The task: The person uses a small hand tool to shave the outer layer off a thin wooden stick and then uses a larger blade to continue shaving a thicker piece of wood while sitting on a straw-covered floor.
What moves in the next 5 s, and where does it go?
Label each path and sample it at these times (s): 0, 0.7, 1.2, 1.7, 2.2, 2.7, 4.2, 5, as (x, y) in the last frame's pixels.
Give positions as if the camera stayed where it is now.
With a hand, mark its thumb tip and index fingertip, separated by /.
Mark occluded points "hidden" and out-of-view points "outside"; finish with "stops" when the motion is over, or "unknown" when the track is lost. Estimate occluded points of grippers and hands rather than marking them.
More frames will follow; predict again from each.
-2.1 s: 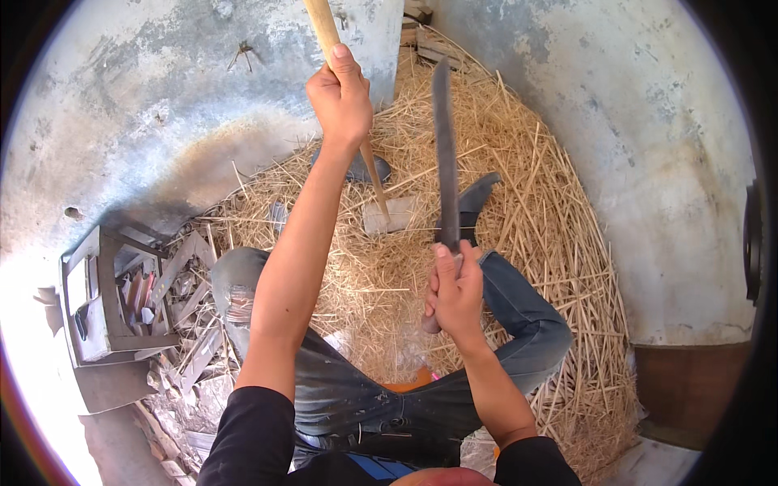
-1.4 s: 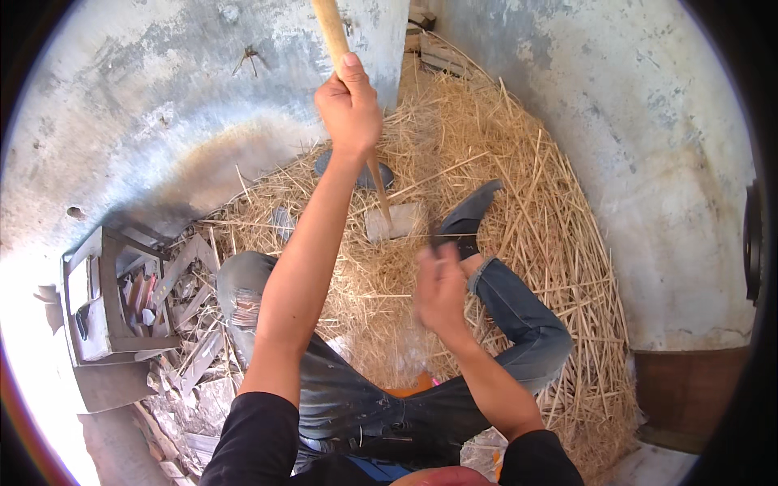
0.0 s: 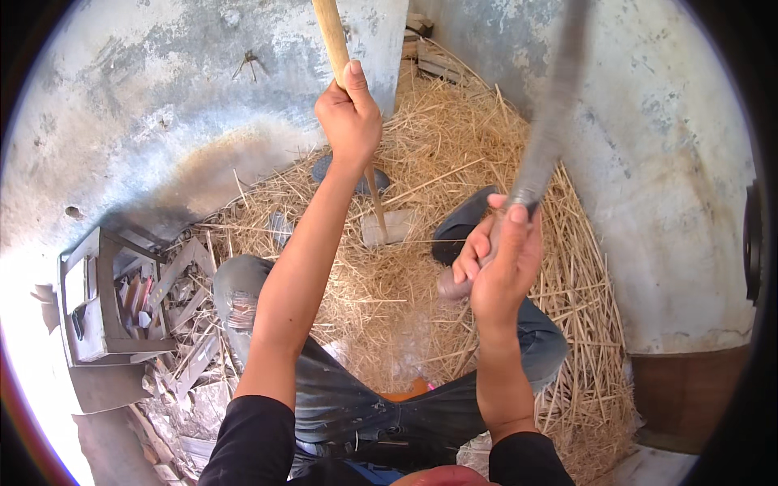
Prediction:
long bamboo strip: (349, 91) (338, 85) (351, 92) (332, 96) (337, 82) (339, 79) (319, 93) (318, 97)
machete with wooden handle: (539, 158) (488, 184) (406, 238) (399, 257) (388, 234) (409, 237) (415, 242) (460, 168)
left hand: (353, 61)/(361, 103) (352, 61)/(354, 100) (357, 71)/(366, 104) (346, 71)/(352, 104) (328, 70)/(339, 110) (335, 69)/(346, 108) (324, 72)/(341, 100) (309, 75)/(330, 102)
right hand: (507, 209)/(483, 210) (483, 231)/(465, 241) (417, 264)/(410, 278) (407, 278)/(400, 287) (406, 254)/(392, 269) (416, 262)/(409, 259) (419, 270)/(415, 279) (424, 224)/(417, 234)

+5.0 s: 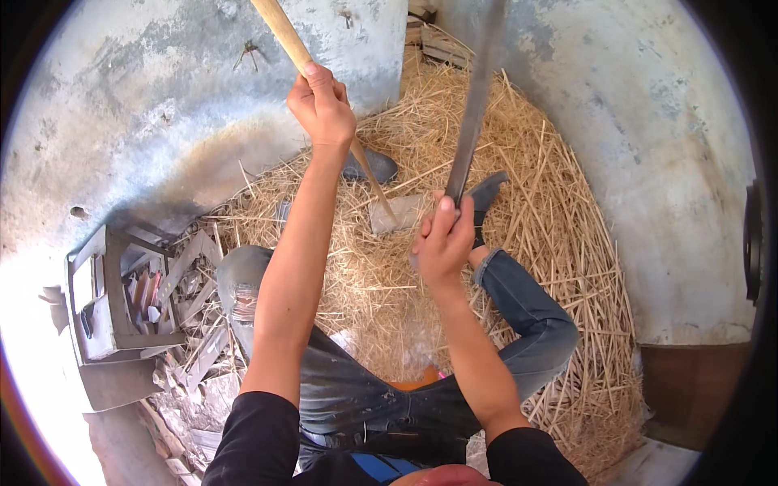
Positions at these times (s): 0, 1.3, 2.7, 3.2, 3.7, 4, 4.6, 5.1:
long bamboo strip: (316, 83) (337, 73) (370, 70) (355, 75) (313, 86) (328, 88) (334, 77) (323, 77)
machete with wooden handle: (466, 152) (441, 189) (413, 253) (414, 257) (414, 265) (413, 265) (445, 178) (478, 169)
left hand: (306, 61)/(329, 88) (329, 58)/(346, 99) (373, 48)/(382, 82) (355, 47)/(364, 82) (315, 62)/(331, 98) (331, 61)/(345, 95) (338, 53)/(349, 79) (329, 51)/(341, 79)
right hand: (430, 209)/(423, 220) (426, 235)/(424, 240) (417, 274)/(420, 284) (416, 272)/(417, 274) (419, 289)/(420, 300) (417, 290)/(419, 297) (434, 216)/(429, 228) (449, 204)/(445, 208)

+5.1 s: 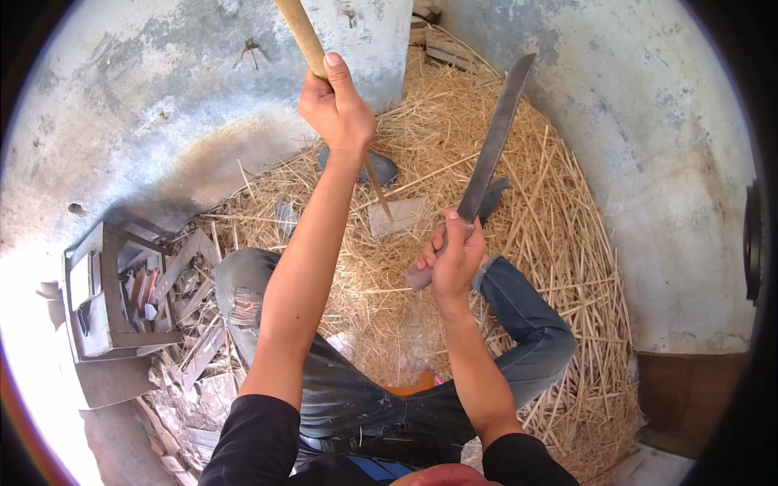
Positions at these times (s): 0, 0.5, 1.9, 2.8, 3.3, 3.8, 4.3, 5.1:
long bamboo strip: (325, 79) (326, 78) (332, 74) (325, 73) (246, 93) (365, 62) (527, 105) (624, 14)
machete with wooden handle: (481, 177) (475, 185) (388, 204) (386, 212) (412, 256) (555, 166) (642, 141) (671, 80)
left hand: (331, 52)/(343, 81) (331, 53)/(345, 80) (334, 50)/(346, 84) (323, 55)/(333, 89) (248, 82)/(263, 101) (263, 103)/(280, 91) (373, 104)/(396, 94) (490, 126)/(501, 152)
right hand: (451, 212)/(447, 216) (429, 234)/(431, 230) (378, 245)/(382, 247) (374, 259)/(377, 263) (402, 284)/(407, 293) (507, 173)/(510, 171) (586, 101)/(597, 99) (569, 67)/(602, 76)

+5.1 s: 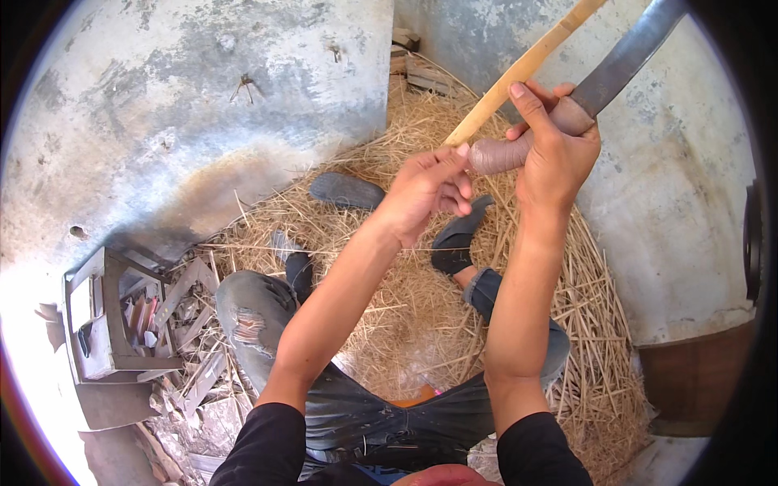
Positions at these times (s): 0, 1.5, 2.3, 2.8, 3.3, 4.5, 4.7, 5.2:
long bamboo strip: (565, 27) (387, 56) (356, 94) (351, 102) (336, 117) (315, 136) (276, 116) (271, 142)
machete with wooden handle: (610, 75) (501, 27) (549, 243) (523, 275) (502, 341) (393, 295) (397, 287) (343, 263)
right hand: (518, 84)/(550, 86) (439, 68)/(460, 76) (525, 305)/(508, 304) (472, 378)/(543, 264) (497, 405)/(588, 299) (399, 377)/(424, 301) (403, 369)/(417, 295) (349, 359)/(371, 272)

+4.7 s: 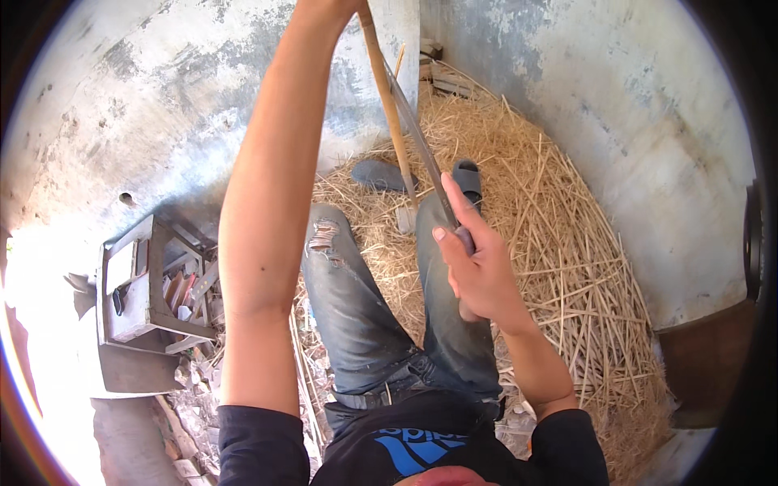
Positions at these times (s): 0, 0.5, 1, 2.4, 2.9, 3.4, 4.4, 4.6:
long bamboo strip: (377, 61) (368, 77) (354, 64) hidden (374, 83) (386, 66) (367, 79) (363, 61)
machete with wooden handle: (434, 173) (406, 131) (424, 170) (429, 123) (417, 211) (446, 120) (410, 224) (430, 256)
right hand: (441, 236)/(448, 184) (405, 205)/(421, 138) (434, 194)/(431, 159) (430, 163)/(435, 126) (419, 241)/(426, 216) (425, 160)/(444, 119) (410, 244)/(419, 224) (425, 270)/(429, 261)

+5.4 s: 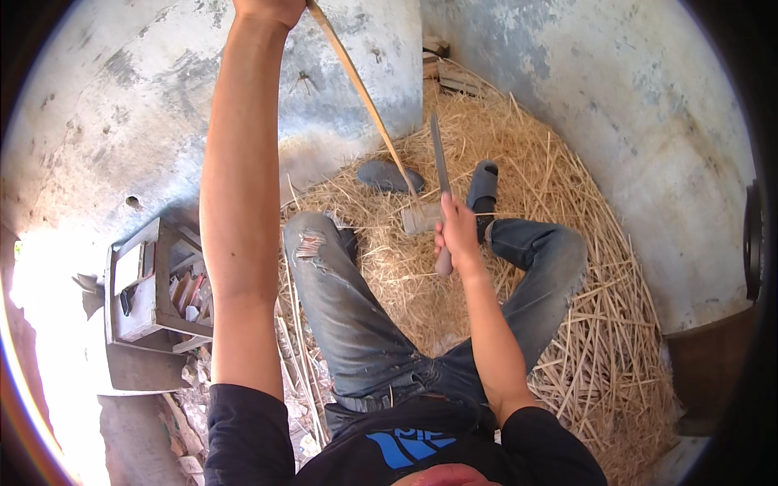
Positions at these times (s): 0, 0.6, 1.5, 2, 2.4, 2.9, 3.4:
long bamboo strip: (339, 51) (368, 52) (329, 53) (344, 63) (338, 67) (332, 71) (313, 67)
machete with wooden handle: (444, 180) (441, 203) (447, 182) (458, 178) (413, 230) (433, 232) (431, 233)
right hand: (446, 198)/(441, 194) (442, 223)/(436, 209) (443, 206)/(441, 199) (454, 209)/(457, 191) (417, 248)/(413, 245) (431, 248)/(431, 244) (430, 248)/(429, 245)

